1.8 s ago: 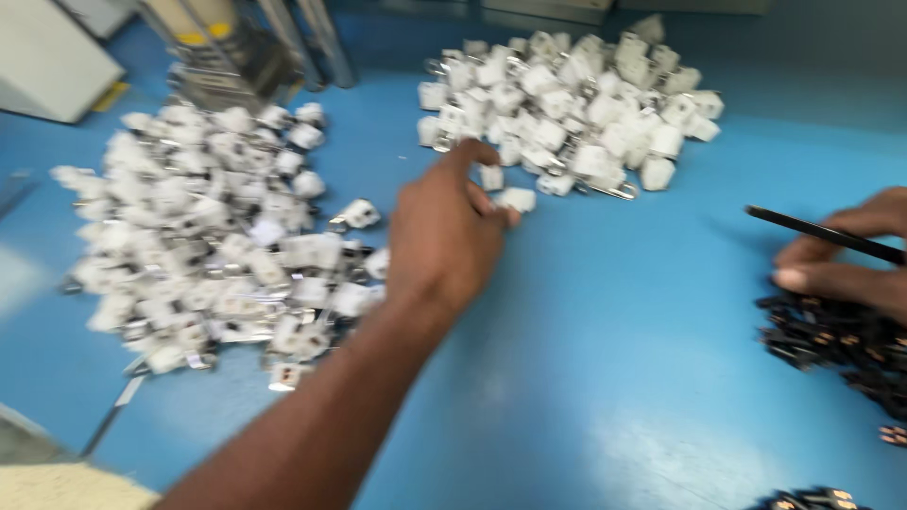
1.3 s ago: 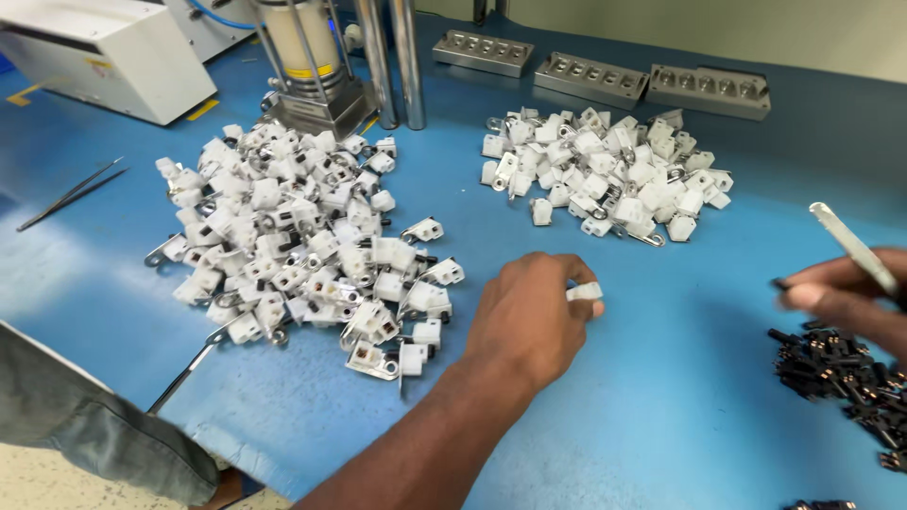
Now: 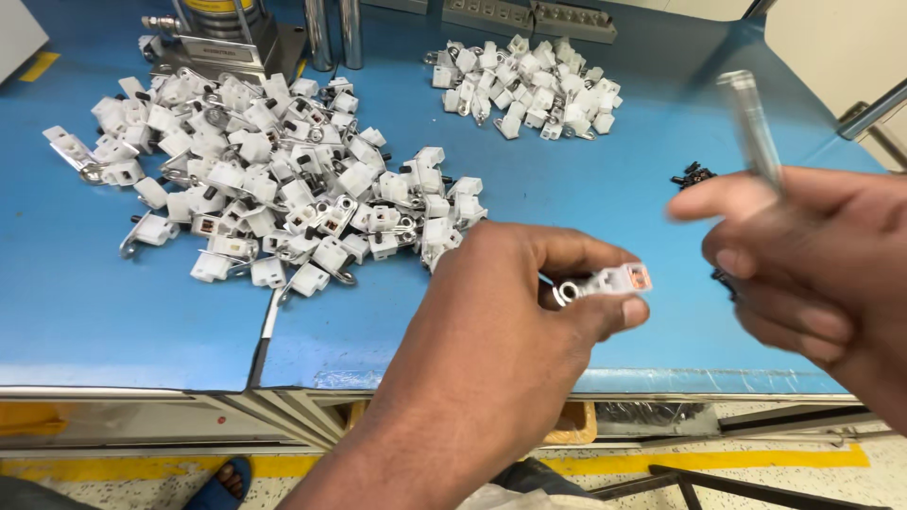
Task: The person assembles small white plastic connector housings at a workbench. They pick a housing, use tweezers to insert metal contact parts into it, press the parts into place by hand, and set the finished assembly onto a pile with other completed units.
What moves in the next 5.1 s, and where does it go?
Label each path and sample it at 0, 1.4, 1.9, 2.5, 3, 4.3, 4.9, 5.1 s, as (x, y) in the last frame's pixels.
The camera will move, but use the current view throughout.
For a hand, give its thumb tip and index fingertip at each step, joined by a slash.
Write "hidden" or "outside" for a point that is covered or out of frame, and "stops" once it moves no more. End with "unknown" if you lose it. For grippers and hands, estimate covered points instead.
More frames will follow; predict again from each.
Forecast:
metal tweezers: (760, 156) (568, 105) (692, 155) (771, 319) (810, 313) outside outside (881, 289)
white connector housing: hidden (575, 118) (628, 148) (645, 254) (653, 212) (728, 268) (715, 293) (694, 321)
black and copper contact: hidden hidden hidden hidden hidden (735, 258) (717, 308) (711, 327)
left hand: (643, 304)/(637, 279) (470, 187)/(462, 161) (606, 109)/(610, 22) (630, 183)/(624, 202) (663, 229)/(639, 194) (768, 290)/(726, 287) (743, 325)/(708, 322) (737, 352)/(697, 334)
right hand: (715, 228)/(693, 218) (548, 135)/(567, 112) (672, 170)/(661, 190) (750, 290)/(719, 300) (810, 273)/(765, 291) (786, 290)/(801, 264) (797, 339)/(789, 317) (893, 260)/(879, 230)

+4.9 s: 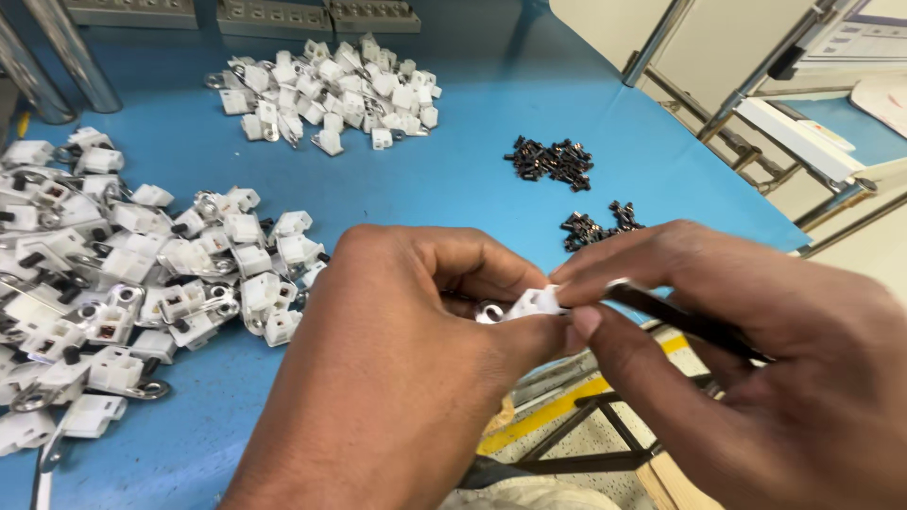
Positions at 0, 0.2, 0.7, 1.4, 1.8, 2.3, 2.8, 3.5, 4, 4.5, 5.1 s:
metal tweezers: (694, 323) (663, 259) (609, 147) (536, 110) (502, 132) (463, 158) (602, 216) (563, 162) (524, 192) (510, 137) (337, 115)
white connector housing: (533, 305) (526, 335) (529, 225) (446, 205) (294, 199) hidden hidden hidden hidden hidden hidden
white connector housing: hidden hidden hidden hidden (391, 129) (411, 195) (498, 250) (480, 236) (425, 313) (458, 280) hidden
white connector housing: hidden hidden hidden hidden hidden hidden hidden hidden (297, 144) (297, 144) (329, 144)
black and copper contact: (548, 307) (545, 331) (544, 219) hidden hidden hidden hidden hidden hidden hidden hidden
black and copper contact: hidden hidden hidden hidden hidden hidden (571, 251) (492, 238) (430, 308) hidden hidden
left hand: (565, 330)/(541, 328) (570, 354)/(538, 339) (564, 240)/(528, 240) (455, 221)/(440, 224) (306, 219)/(282, 189) (444, 193)/(417, 145) (535, 252)/(500, 259) (506, 250)/(490, 247) (467, 329)/(434, 317) (494, 310)/(463, 298) (291, 196)/(249, 158)
right hand: (612, 329)/(600, 310) (667, 227)/(651, 200) (644, 108)/(626, 98) (528, 93)/(518, 89) (381, 146)/(377, 118) (445, 180)/(441, 200) (582, 249)/(588, 238) (538, 231)/(543, 227) (478, 179)/(476, 200) (446, 100)/(437, 108) (333, 146)/(353, 141)

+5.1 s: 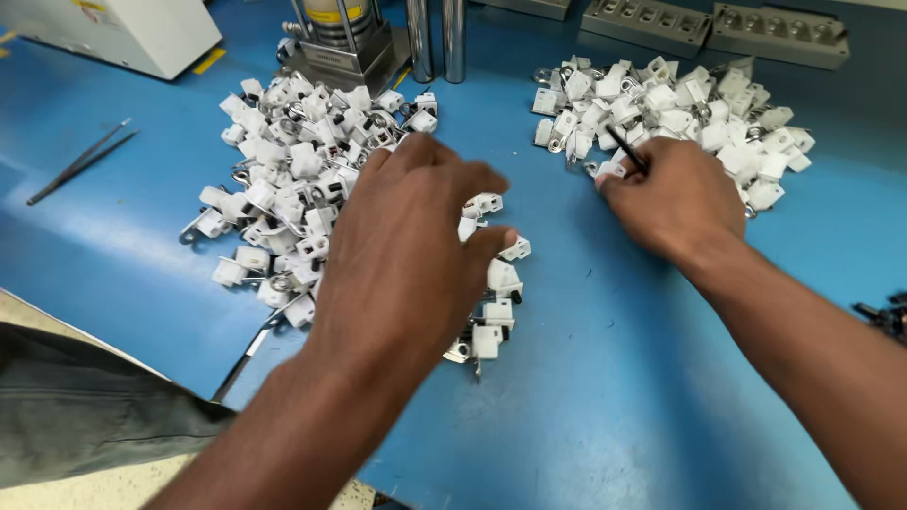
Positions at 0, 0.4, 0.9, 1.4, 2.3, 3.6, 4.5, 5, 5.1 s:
metal tweezers: (632, 153) outside (888, 485) (760, 485) (773, 459) (825, 205) (792, 76) (590, 286) (591, 298)
white connector housing: (609, 173) (629, 430) (627, 438) (585, 458) (581, 416) (534, 267) (589, 228) (498, 272) (484, 289)
black and copper contact: hidden hidden (802, 439) hidden hidden (552, 263) (590, 226) (600, 291) (602, 306)
left hand: (512, 235)/(500, 180) (682, 462)/(651, 445) outside/(599, 475) outside/(576, 482) (567, 476)/(557, 446) (557, 284)/(547, 266) (586, 256)/(580, 245) (405, 350)/(418, 294) (392, 381)/(408, 323)
right hand: (605, 184)/(633, 186) (840, 464)/(864, 455) (811, 455)/(812, 433) (701, 484)/(734, 458) (653, 419)/(654, 426) (743, 217)/(729, 208) outside (549, 250)/(547, 290) (558, 286)/(554, 297)

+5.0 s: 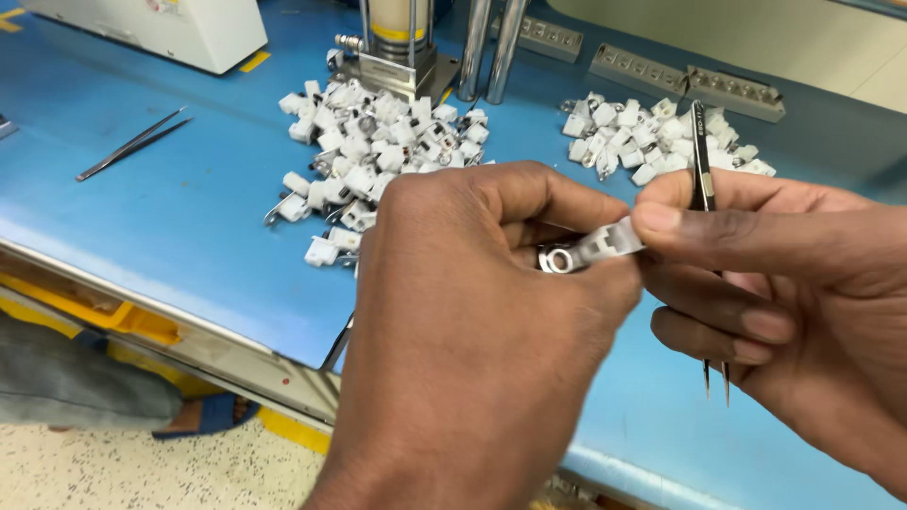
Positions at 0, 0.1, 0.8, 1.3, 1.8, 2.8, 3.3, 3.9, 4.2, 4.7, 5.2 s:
metal tweezers: (707, 241) (700, 253) outside outside (653, 172) outside outside outside outside outside (574, 117)
white connector housing: (607, 242) (590, 259) (741, 331) (783, 359) (537, 228) hidden hidden hidden hidden hidden hidden
white connector housing: hidden hidden hidden hidden hidden (754, 411) outside (818, 388) (833, 342) (784, 355) (490, 208)
white connector housing: hidden hidden hidden hidden hidden (583, 151) (583, 151) (583, 151) (583, 151) (583, 151) (583, 129)
black and copper contact: (727, 239) (732, 249) (771, 323) hidden hidden hidden hidden hidden hidden hidden hidden
black and copper contact: hidden hidden hidden hidden hidden hidden (862, 346) (821, 384) (842, 336) hidden hidden
left hand: (617, 271)/(601, 238) (606, 294)/(590, 261) (789, 366)/(736, 341) (827, 393)/(771, 372) (558, 247)/(527, 231) (811, 430)/(774, 444) outside (865, 425)/(813, 412) (889, 396)/(807, 380) (848, 386)/(785, 371) (533, 226)/(497, 202)
right hand: (676, 215)/(661, 250) (679, 243)/(658, 259) outside/(851, 151) outside (621, 190)/(638, 188) (834, 399)/(850, 393) outside/(889, 371) (868, 270)/(830, 283) outside outside/(893, 236) (568, 151)/(582, 133)

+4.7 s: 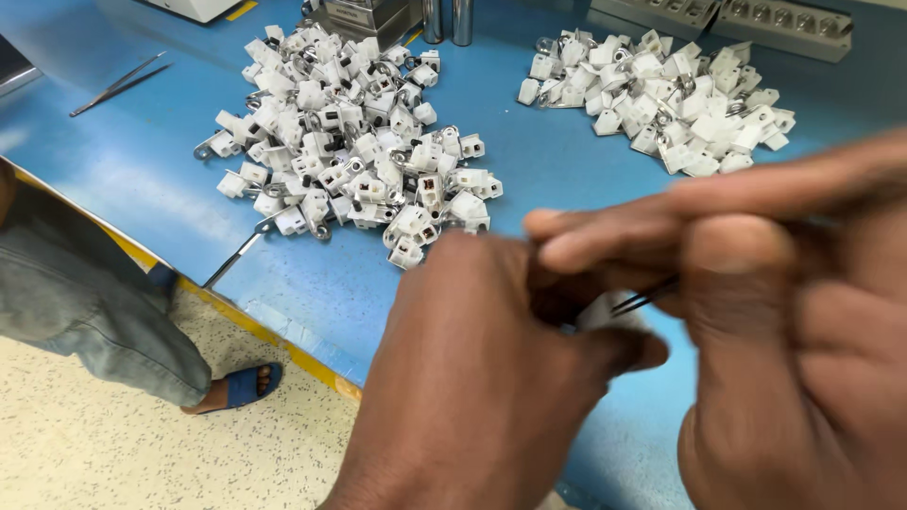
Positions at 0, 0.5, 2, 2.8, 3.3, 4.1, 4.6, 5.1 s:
metal tweezers: (666, 289) (539, 56) outside outside (858, 201) (755, 368) (855, 397) outside
white connector housing: (607, 312) (396, 148) hidden hidden hidden hidden hidden hidden
white connector housing: (529, 92) (536, 68) (806, 406) (718, 362) (639, 301) hidden hidden hidden
white connector housing: hidden hidden hidden hidden hidden hidden (699, 427) (715, 444)
black and copper contact: hidden hidden (777, 344) (730, 355) hidden hidden hidden hidden
left hand: (657, 352)/(612, 332) (433, 168)/(412, 144) (849, 446)/(771, 390) (768, 413)/(719, 390) (645, 314)/(635, 297) (630, 276)/(648, 317) (746, 495)/(712, 455) outside/(716, 447)
right hand: (757, 146)/(665, 157) (529, 96)/(551, 76) (857, 359)/(834, 348) outside outside/(887, 123) (682, 380)/(692, 340) (806, 439)/(831, 435) (788, 436)/(817, 388)

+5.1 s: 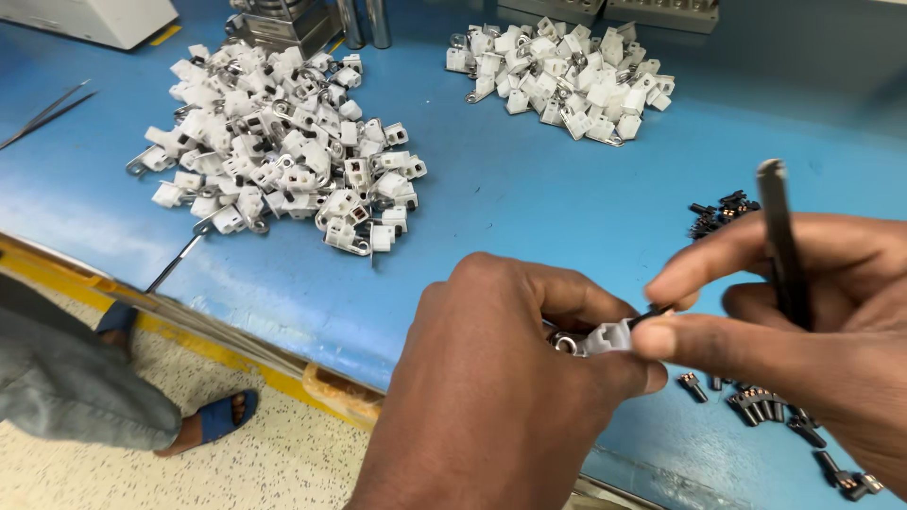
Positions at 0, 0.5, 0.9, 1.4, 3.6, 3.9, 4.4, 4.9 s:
metal tweezers: (787, 269) (597, 251) (705, 148) (642, 185) (715, 126) (542, 74) (573, 85) (551, 31)
white connector housing: (607, 339) (519, 306) (568, 289) (502, 269) hidden hidden hidden hidden
white connector housing: hidden hidden hidden hidden (537, 202) (454, 122) (344, 116) hidden
white connector housing: hidden hidden hidden hidden hidden hidden (524, 101) (501, 85)
black and copper contact: (649, 316) (536, 303) (588, 285) hidden hidden hidden hidden hidden
left hand: (642, 380)/(613, 345) (545, 339)/(532, 320) (595, 332)/(567, 330) (535, 283)/(525, 279) (546, 237)/(540, 241) (452, 142)/(455, 158) (337, 147)/(341, 119) (430, 141)/(413, 116)
right hand: (685, 338)/(706, 295) (575, 268)/(578, 244) (723, 87)/(696, 71) (671, 156)/(660, 159) (730, 34)/(698, 29) outside (534, 95)/(551, 80) (496, 99)/(508, 84)

